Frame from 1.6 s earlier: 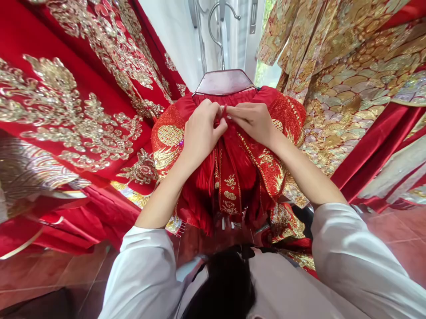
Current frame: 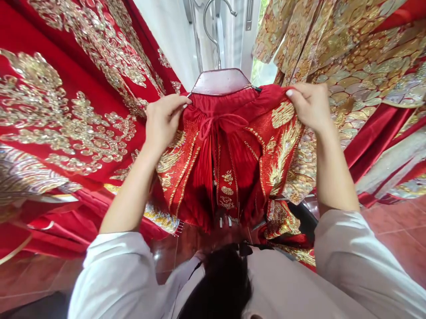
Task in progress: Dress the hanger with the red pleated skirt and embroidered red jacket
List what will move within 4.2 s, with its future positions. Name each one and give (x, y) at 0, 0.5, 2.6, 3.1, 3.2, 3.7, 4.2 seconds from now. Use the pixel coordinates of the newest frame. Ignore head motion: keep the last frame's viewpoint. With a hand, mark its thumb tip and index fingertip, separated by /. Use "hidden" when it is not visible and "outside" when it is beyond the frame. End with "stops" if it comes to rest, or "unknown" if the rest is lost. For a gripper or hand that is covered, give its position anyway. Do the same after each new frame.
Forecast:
embroidered red jacket: (284, 225) (284, 225) (288, 223) (254, 208) (246, 209) (197, 214) (166, 195)
right hand: (282, 93)/(292, 108) (273, 88)/(271, 89) (288, 212)/(295, 222) (280, 199)/(269, 176) (253, 209)/(229, 182) (199, 194)/(198, 189) (149, 130)/(158, 129)

